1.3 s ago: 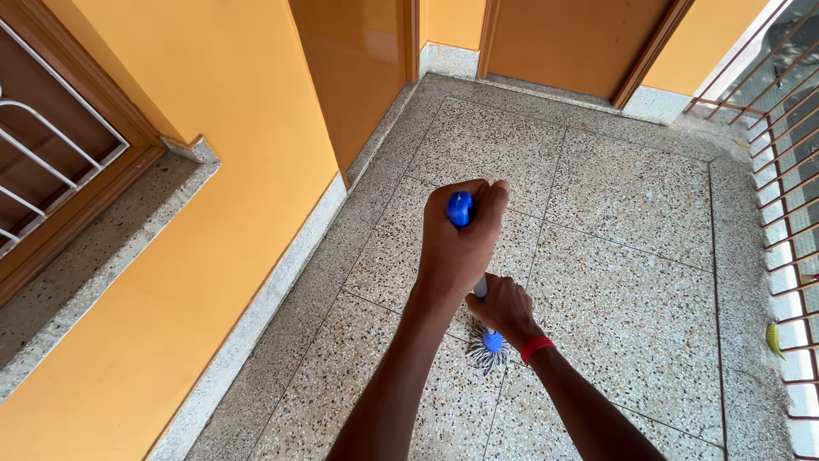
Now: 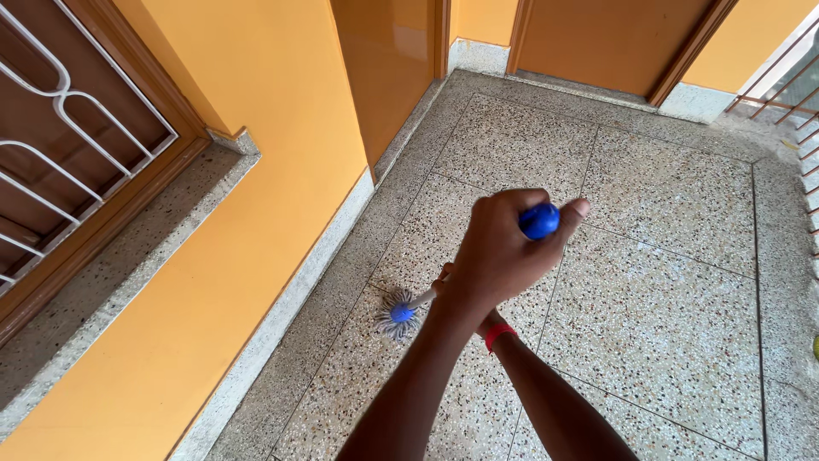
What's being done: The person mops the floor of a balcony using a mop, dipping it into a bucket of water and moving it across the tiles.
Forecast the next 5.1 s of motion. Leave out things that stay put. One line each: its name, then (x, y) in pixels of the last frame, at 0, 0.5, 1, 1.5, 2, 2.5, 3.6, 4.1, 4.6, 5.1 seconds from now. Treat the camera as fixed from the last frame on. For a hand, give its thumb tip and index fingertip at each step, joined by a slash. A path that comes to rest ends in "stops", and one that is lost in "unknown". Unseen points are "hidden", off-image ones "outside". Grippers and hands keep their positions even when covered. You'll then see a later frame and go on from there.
string mop with grey and blue handle: (448, 284) (491, 288) (474, 298) (420, 285) (330, 326) (350, 311) (407, 319) (404, 331) (559, 326) (623, 356)
left hand: (586, 210)/(539, 248) (521, 166)/(492, 218) (486, 187)/(464, 240) (534, 235)/(509, 269) (441, 231)/(415, 266) (456, 199)/(424, 241) (523, 225)/(492, 264) (543, 220)/(512, 260) (666, 200)/(626, 252) (662, 294)/(634, 324)
right hand: (439, 284)/(446, 289) (483, 300)/(494, 303) (474, 305)/(479, 305) (413, 287)/(417, 287) (323, 341)/(330, 342) (353, 310)/(365, 313) (391, 326)/(402, 327) (399, 332)/(405, 332) (530, 333)/(548, 343) (606, 358)/(615, 355)

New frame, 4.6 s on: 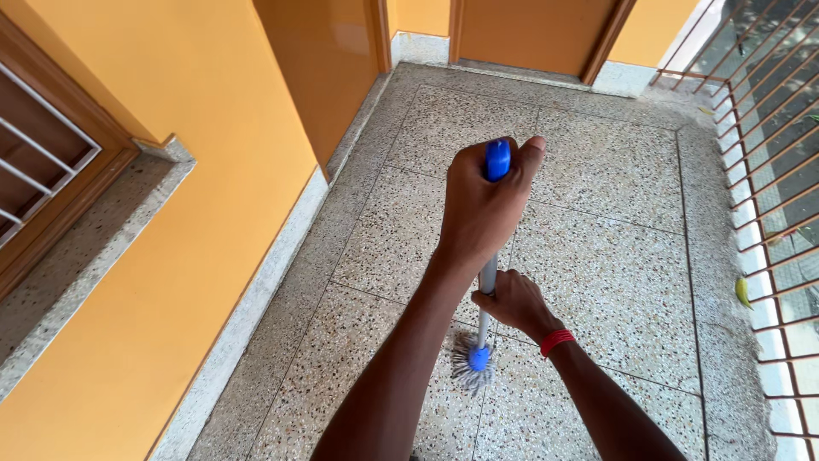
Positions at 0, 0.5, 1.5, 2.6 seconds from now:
string mop with grey and blue handle: (488, 279) (553, 303) (522, 276) (658, 349)
left hand: (540, 146)/(514, 195) (564, 236)/(544, 266) (705, 225)/(672, 247) (677, 286)/(656, 312)
right hand: (474, 295)/(492, 303) (547, 313)/(555, 309) (497, 276)/(503, 281) (643, 355)/(648, 360)

